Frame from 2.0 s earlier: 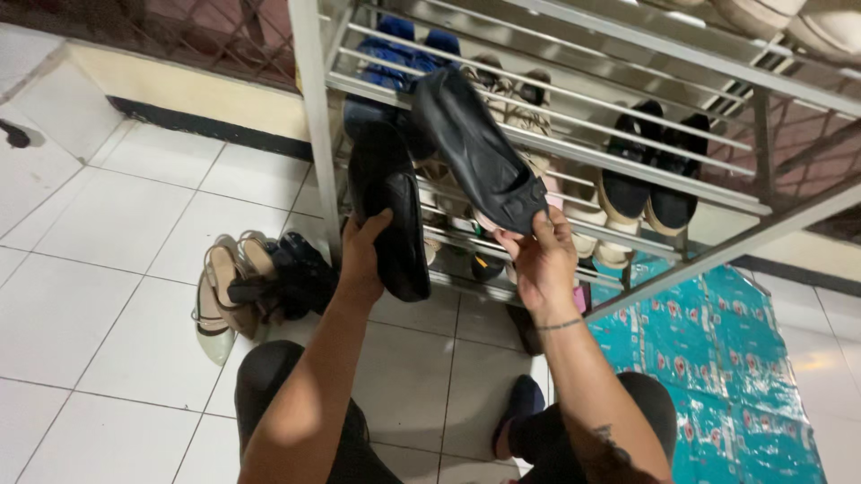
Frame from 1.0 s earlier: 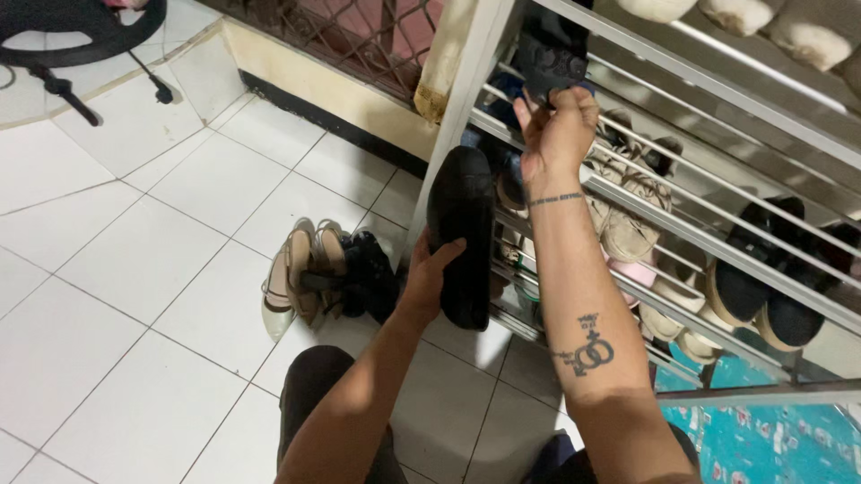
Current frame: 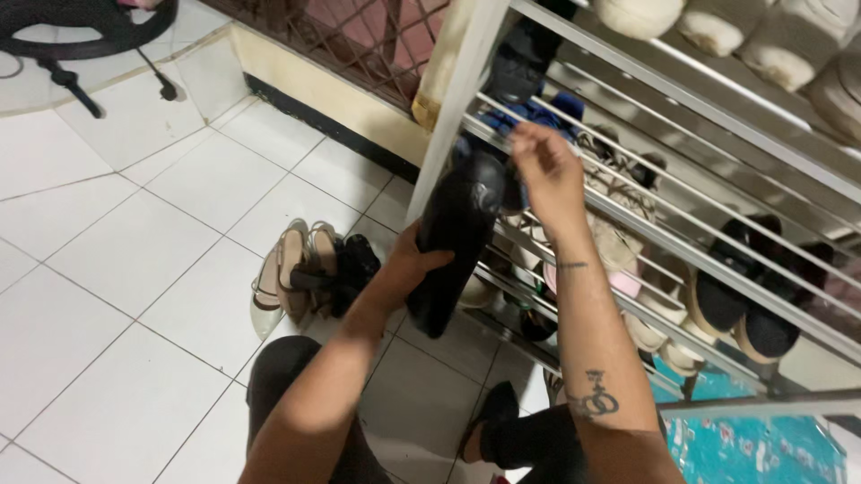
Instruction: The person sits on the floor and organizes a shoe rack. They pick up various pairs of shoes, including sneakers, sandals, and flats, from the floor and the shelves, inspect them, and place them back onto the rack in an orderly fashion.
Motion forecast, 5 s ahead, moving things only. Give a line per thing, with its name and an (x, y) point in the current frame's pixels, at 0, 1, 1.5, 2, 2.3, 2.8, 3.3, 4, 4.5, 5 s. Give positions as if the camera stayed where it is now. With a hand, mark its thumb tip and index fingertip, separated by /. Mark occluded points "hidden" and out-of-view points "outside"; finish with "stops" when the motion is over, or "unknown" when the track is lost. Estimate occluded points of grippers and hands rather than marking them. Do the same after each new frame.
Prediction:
black leather flat: (455, 242) (480, 269) (475, 268) (534, 198) (588, 131) (573, 74) (577, 77) (574, 90) stops
left hand: (453, 253)/(445, 219) (437, 245)/(434, 242) (435, 231)/(431, 230) (399, 210)/(396, 187) (415, 217)/(407, 195) (420, 220)/(417, 197) (380, 200)/(390, 188) (432, 231)/(434, 224) (396, 294)/(397, 287) (359, 302)/(345, 312)
right hand: (520, 147)/(520, 133) (557, 258)/(544, 263) (547, 261)/(533, 265) (593, 245)/(572, 231) (598, 190)/(596, 176) (566, 112)/(567, 97) (563, 107)/(579, 96) (550, 136)/(566, 119) (443, 273)/(442, 271) (392, 326)/(403, 313)

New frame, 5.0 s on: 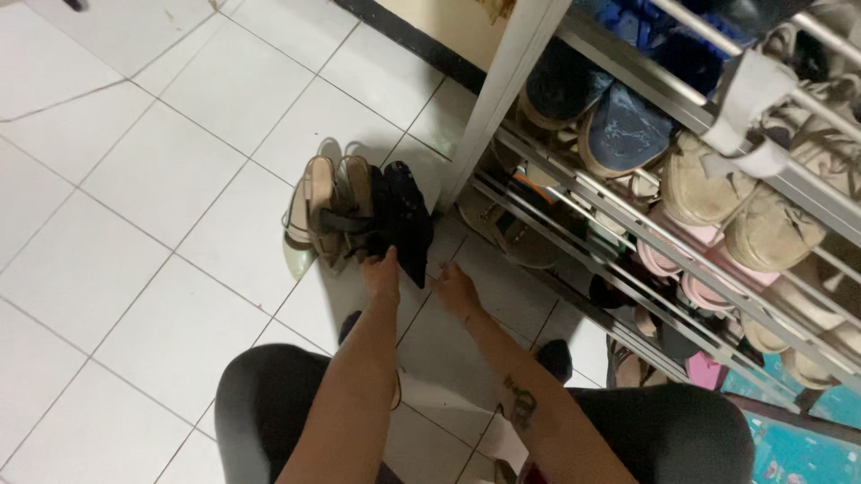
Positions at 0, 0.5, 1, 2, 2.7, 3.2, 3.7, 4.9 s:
black pointed slingback heel: (408, 231) (411, 223) (427, 262) outside outside outside outside outside
black pointed slingback heel: (358, 231) (365, 229) (363, 229) (619, 310) (736, 294) (734, 296) (743, 308) outside
left hand: (393, 250)/(378, 258) (411, 242)/(380, 249) (394, 248)/(367, 251) (509, 291)/(478, 227) (577, 286)/(549, 201) (579, 280)/(548, 205) (583, 283)/(554, 209) (649, 347)/(655, 242)
right hand: (429, 281)/(442, 265) (406, 273)/(422, 262) (453, 282)/(456, 261) (831, 321)/(783, 297) outside (841, 94)/(820, 91) (821, 91)/(799, 89) (634, 312)/(642, 270)

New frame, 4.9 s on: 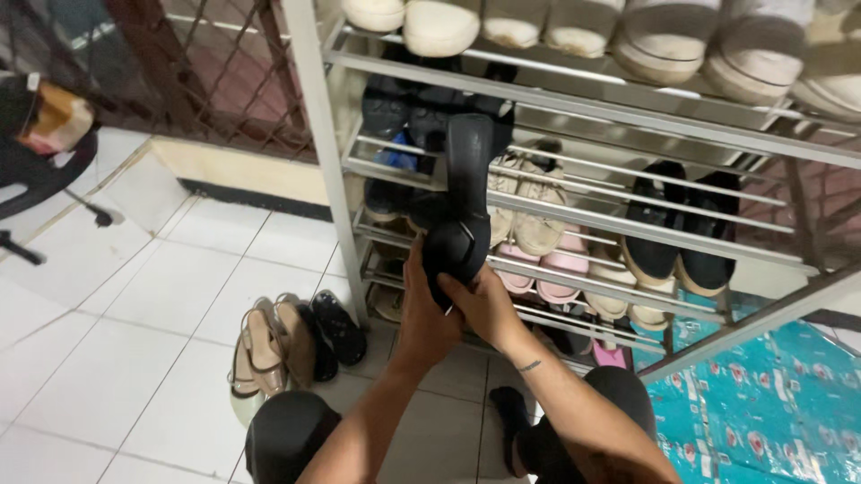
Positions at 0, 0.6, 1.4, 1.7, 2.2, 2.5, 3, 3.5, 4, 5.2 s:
black pointed slingback heel: (498, 108) (498, 108) (517, 127) (513, 123) (511, 123) (504, 118) (504, 122) (491, 140) stops
black pointed slingback heel: (460, 215) (514, 212) (596, 214) (602, 209) (581, 198) (573, 169) (548, 129) (552, 115) (544, 150) (544, 150)
left hand: (459, 296)/(417, 237) (509, 292)/(480, 228) (532, 173)/(514, 117) (518, 163)/(511, 127) (482, 167)/(500, 132) (479, 160)/(498, 125) (503, 175)/(494, 126) (416, 202)/(411, 188) (363, 338)/(364, 334) (291, 379)/(266, 403)
right hand: (444, 281)/(441, 259) (513, 255)/(507, 239) (608, 237)/(590, 241) (617, 233)/(597, 240) (589, 230)/(575, 224) (577, 201)/(565, 208) (548, 141)/(534, 149) (546, 140)/(594, 125) (412, 289)/(414, 286) (313, 378)/(325, 391)

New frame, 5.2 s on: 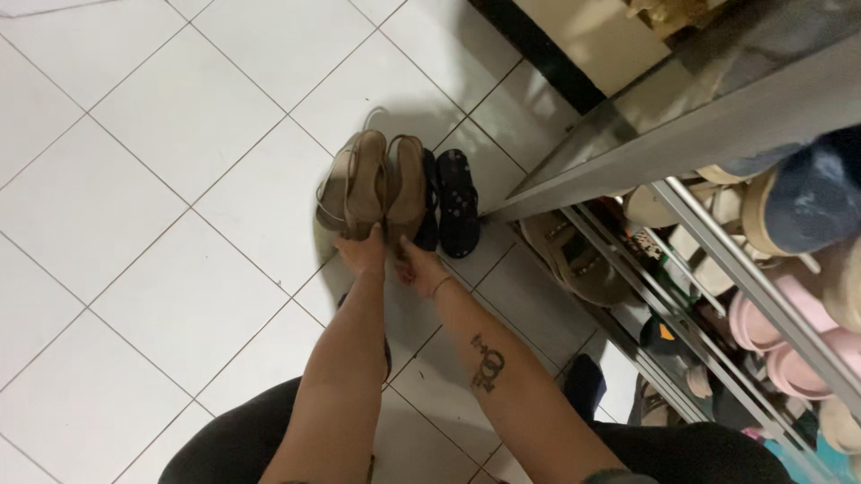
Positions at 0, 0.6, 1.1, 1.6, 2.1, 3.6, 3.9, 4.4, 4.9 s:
tan pointed slingback shoe: (365, 188) (374, 189) (473, 251) (685, 422) outside outside outside outside outside
tan pointed slingback shoe: (405, 191) (428, 197) (565, 266) (782, 453) outside outside outside outside outside
left hand: (379, 225)/(341, 230) (362, 218)/(359, 220) (449, 261)/(451, 261) (622, 424)/(603, 399) outside outside outside outside outside
right hand: (400, 237)/(402, 252) (440, 237)/(435, 241) (590, 317)/(576, 306) outside outside outside outside outside outside

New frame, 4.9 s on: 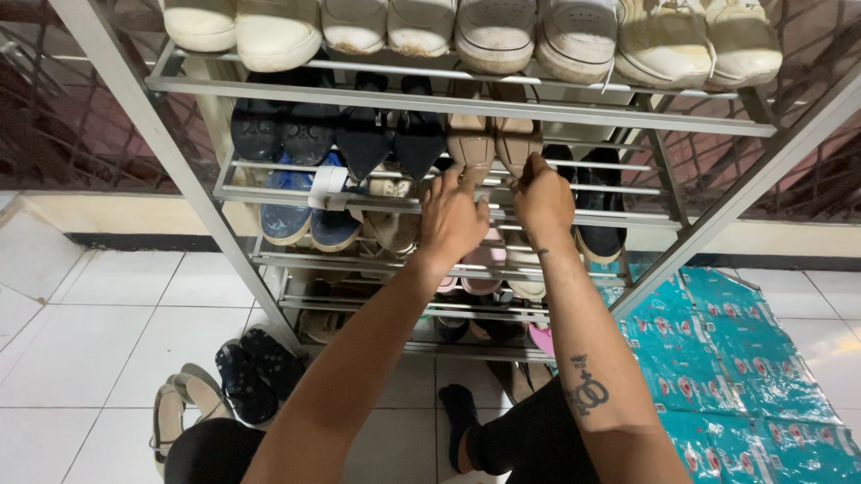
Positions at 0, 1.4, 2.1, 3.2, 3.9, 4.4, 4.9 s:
brown thong sandal: (540, 376) (540, 376) (534, 384) (578, 402) (587, 342) (529, 358) (484, 352)
brown thong sandal: (514, 380) (514, 380) (510, 388) (481, 406) (433, 349) (461, 344) (441, 342)
left hand: (483, 202)/(472, 169) (492, 364)/(496, 364) (514, 375)/(505, 378) (482, 405)/(479, 410) (421, 371)/(429, 351) (458, 379)/(458, 344) (450, 380)/(436, 346)
right hand: (511, 181)/(529, 159) (567, 368)/(568, 369) (526, 387)/(541, 383) (593, 409)/(589, 395) (652, 357)/(643, 325) (556, 310)/(520, 315) (500, 334)/(484, 338)

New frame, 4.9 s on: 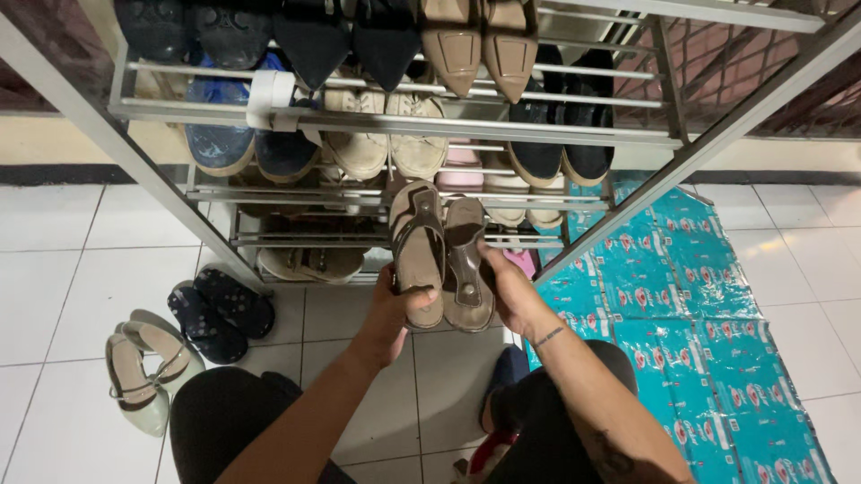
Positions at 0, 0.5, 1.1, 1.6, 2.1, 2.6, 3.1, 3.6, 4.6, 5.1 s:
brown thong sandal: (467, 265) (463, 284) (449, 270) (494, 215) (596, 121) (583, 57) stops
brown thong sandal: (418, 255) (398, 293) (354, 289) (369, 276) (434, 255) (478, 208) (533, 160) (587, 194) (646, 72) (630, 57)
left hand: (431, 294)/(412, 261) (418, 318)/(395, 304) (369, 306)/(352, 299) (379, 305)/(373, 282) (417, 292)/(426, 261) (450, 234)/(462, 223) (504, 186)/(514, 174) (537, 166)/(556, 185) (471, 178)/(480, 168) (451, 180)/(462, 168)
right hand: (482, 246)/(463, 251) (493, 298)/(475, 271) (499, 278)/(483, 254) (546, 247)/(531, 215) (603, 160)/(607, 135) (593, 84)/(598, 65) (601, 97)/(611, 79) (658, 165)/(639, 157) (653, 106)/(678, 105) (622, 94)/(645, 77)

